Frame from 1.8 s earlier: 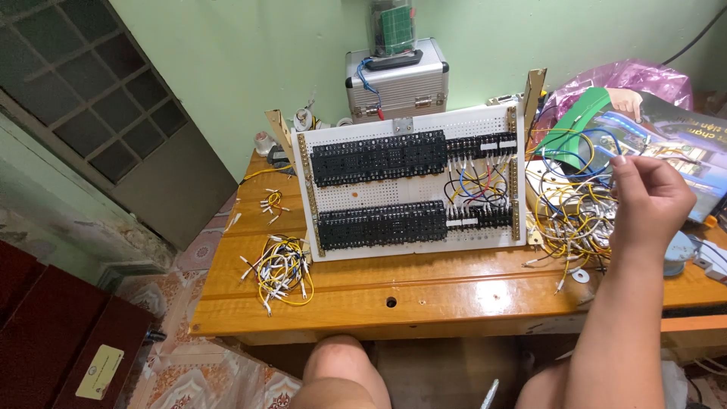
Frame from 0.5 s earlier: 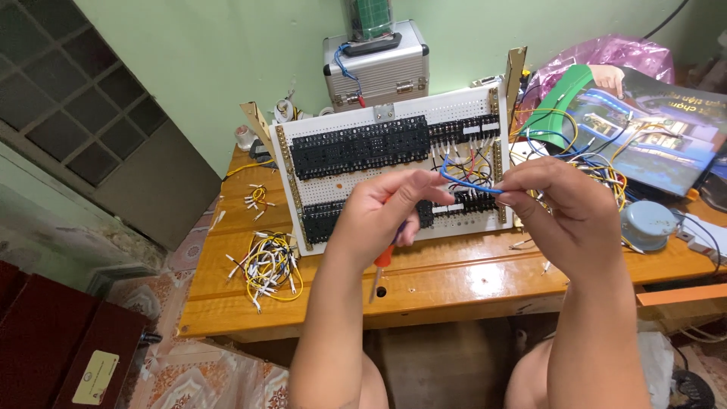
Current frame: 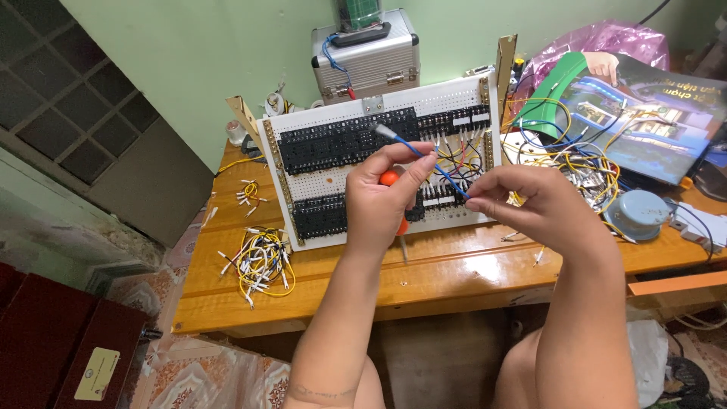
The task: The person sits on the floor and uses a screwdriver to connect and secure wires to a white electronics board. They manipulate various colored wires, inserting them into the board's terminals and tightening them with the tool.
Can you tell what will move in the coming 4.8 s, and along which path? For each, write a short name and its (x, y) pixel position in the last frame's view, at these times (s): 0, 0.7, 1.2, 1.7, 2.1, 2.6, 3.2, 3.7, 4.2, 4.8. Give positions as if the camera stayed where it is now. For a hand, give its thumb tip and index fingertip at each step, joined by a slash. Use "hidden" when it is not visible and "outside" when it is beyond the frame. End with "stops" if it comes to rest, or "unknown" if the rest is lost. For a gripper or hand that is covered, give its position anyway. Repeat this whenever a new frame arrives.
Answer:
orange and blue screwdriver: (400, 223) (414, 204) (409, 180) (400, 246) (433, 264) (383, 257) (417, 179) (447, 134) (452, 113) (444, 116)
blue wire with white ends: (441, 172) (454, 174) (479, 174) (537, 182) (537, 211) (490, 190) (472, 173) (465, 159) stops
left hand: (431, 159)/(432, 152) (424, 148)/(440, 164) (437, 162)/(440, 177) (516, 212)/(482, 232) (534, 246)/(513, 255) (473, 227)/(453, 244) (417, 193)/(431, 146) (445, 143)/(434, 109) (449, 128)/(441, 101) (440, 130)/(430, 105)
right hand: (470, 205)/(471, 199) (485, 204)/(479, 198) (514, 170)/(522, 164) (594, 115)/(602, 127) (523, 136)/(530, 147) (506, 136)/(511, 136) (465, 143)/(462, 141) (457, 143)/(459, 142) (455, 143)/(455, 145) (451, 143)/(452, 143)

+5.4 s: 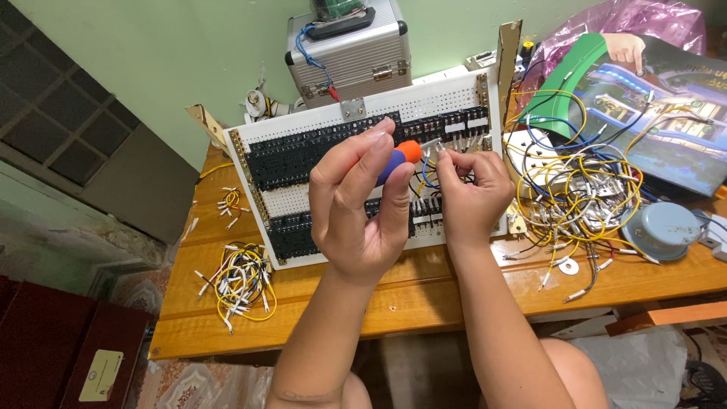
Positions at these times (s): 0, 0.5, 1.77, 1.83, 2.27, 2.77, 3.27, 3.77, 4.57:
orange and blue screwdriver: (407, 152) (412, 152) (464, 165) (467, 165) (464, 168) (461, 172) (465, 180) (460, 185) (451, 193)
blue wire with white ends: (463, 176) (457, 175) hidden hidden hidden hidden hidden hidden (474, 191)
left hand: (405, 167)/(386, 141) (414, 160)/(396, 134) (478, 175)/(488, 167) (481, 174)/(494, 168) (494, 177)/(513, 178) (472, 176)/(489, 171) (471, 186)/(492, 179) (461, 180)/(483, 164) (469, 211)/(441, 177)
right hand: (445, 153)/(448, 151) (441, 152)/(444, 149) (449, 158)/(446, 157) (448, 161)/(448, 163) (454, 156)/(451, 160) (453, 167)/(452, 177) (451, 164)/(454, 173) (469, 161)/(456, 172) (452, 206)/(486, 208)

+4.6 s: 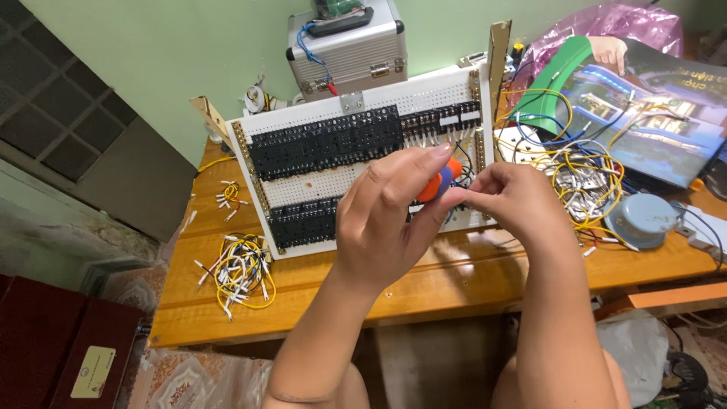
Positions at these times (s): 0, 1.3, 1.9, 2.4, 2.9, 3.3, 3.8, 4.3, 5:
orange and blue screwdriver: (446, 174) (449, 241) (453, 238) (459, 228) (466, 224) (471, 226) (458, 226) (453, 233) (451, 230)
blue wire with white ends: (467, 182) (455, 163) (462, 159) (462, 157) (464, 153) (463, 154) (459, 153) (453, 152) (452, 154)
left hand: (463, 192)/(438, 157) (471, 258)/(471, 248) (463, 255)/(486, 256) (470, 261)/(495, 260) (479, 255)/(499, 253) (485, 256)/(509, 252) (480, 250)/(501, 247) (493, 257)/(498, 241) (502, 273)/(516, 254)
right hand: (446, 195)/(478, 198) (455, 197)/(449, 185) (453, 184)/(453, 176) (455, 182)/(452, 175) (455, 182)/(453, 174) (456, 181)/(453, 173) (453, 184)/(449, 177) (451, 185)/(445, 176) (451, 188)/(444, 183)

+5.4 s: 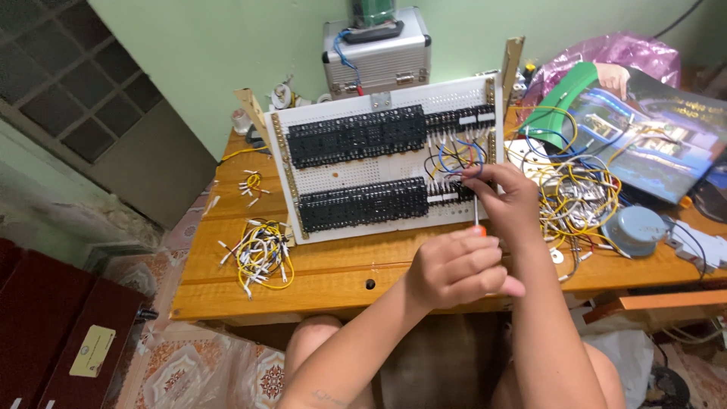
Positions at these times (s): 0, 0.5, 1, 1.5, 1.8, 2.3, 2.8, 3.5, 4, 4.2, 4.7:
orange and blue screwdriver: (478, 232) (474, 268) (476, 274) (473, 266) (466, 264) (466, 261) (464, 263) (466, 267) (474, 270) (477, 251) (443, 224)
left hand: (526, 287)/(501, 275) (532, 331)/(508, 320) (538, 333)/(510, 328) (532, 326)/(518, 316) (528, 319)/(510, 311) (523, 316)/(509, 308) (525, 314)/(510, 308) (529, 319)/(514, 316) (503, 281)/(489, 250) (486, 264)/(484, 241) (455, 244)/(433, 231)

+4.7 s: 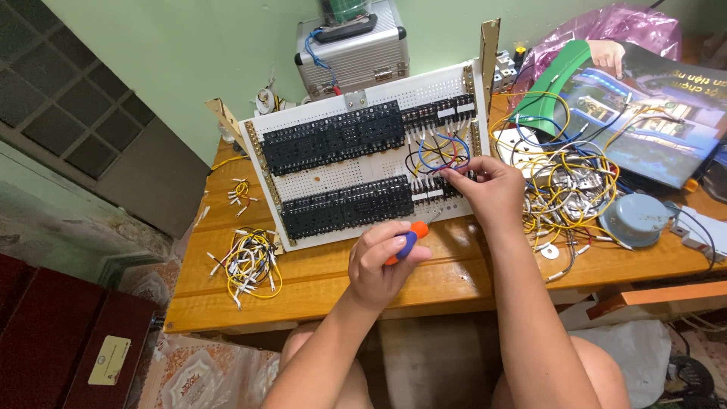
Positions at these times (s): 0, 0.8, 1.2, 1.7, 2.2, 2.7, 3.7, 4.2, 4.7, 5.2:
orange and blue screwdriver: (415, 233) (449, 217) (450, 215) (453, 215) (455, 221) (449, 227) (436, 231) (434, 233) (442, 243) (438, 244)
blue wire with white ends: (465, 148) (463, 149) (465, 148) (465, 148) (461, 147) (462, 148) (465, 160) stops
left hand: (430, 252)/(403, 241) (472, 239)/(471, 234) (462, 239)/(470, 233) (470, 237)/(480, 231) (474, 241)/(491, 227) (467, 269)/(490, 263) (438, 265)/(451, 264) (446, 262)/(459, 265) (452, 282)/(478, 275) (456, 273)/(475, 276)
right hand: (445, 175)/(456, 172) (448, 177)/(453, 173) (449, 175)/(455, 173) (449, 175)/(456, 172) (446, 176)/(454, 172) (447, 178)/(454, 174) (448, 185)/(463, 196) stops

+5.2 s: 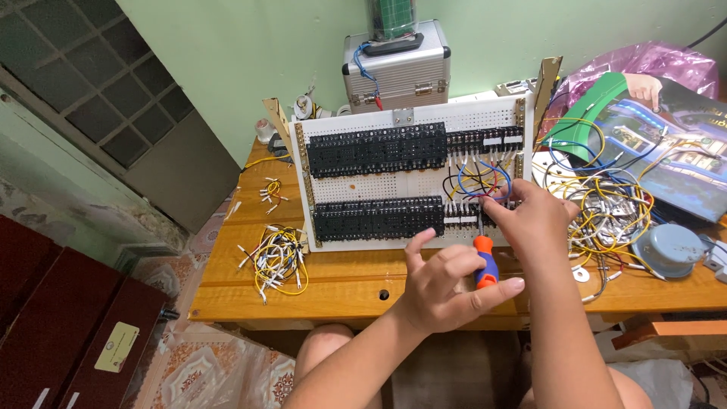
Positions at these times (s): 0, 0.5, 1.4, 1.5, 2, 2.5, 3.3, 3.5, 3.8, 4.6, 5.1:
orange and blue screwdriver: (483, 248) (482, 248) (480, 243) (485, 253) (482, 245) (482, 243) (463, 280) (456, 276) (454, 272) (450, 256) (465, 269)
left hand: (498, 278)/(520, 281) (500, 274)/(524, 286) (497, 285)/(519, 291) (495, 291)/(520, 294) (495, 296)/(516, 288) (499, 282)/(522, 292) (472, 305)/(479, 295) (469, 298)/(478, 289) (461, 281)/(476, 282) (462, 267)/(477, 259) (473, 278)/(490, 275)
right hand: (483, 197)/(498, 207) (483, 197)/(498, 206) (482, 203)/(495, 203) (482, 202)/(495, 203) (482, 201)/(495, 202) (481, 201)/(495, 203) (485, 198)/(497, 207) (487, 200)/(496, 198) (487, 200)/(496, 200) (619, 197)/(628, 191) (576, 220)/(587, 222)

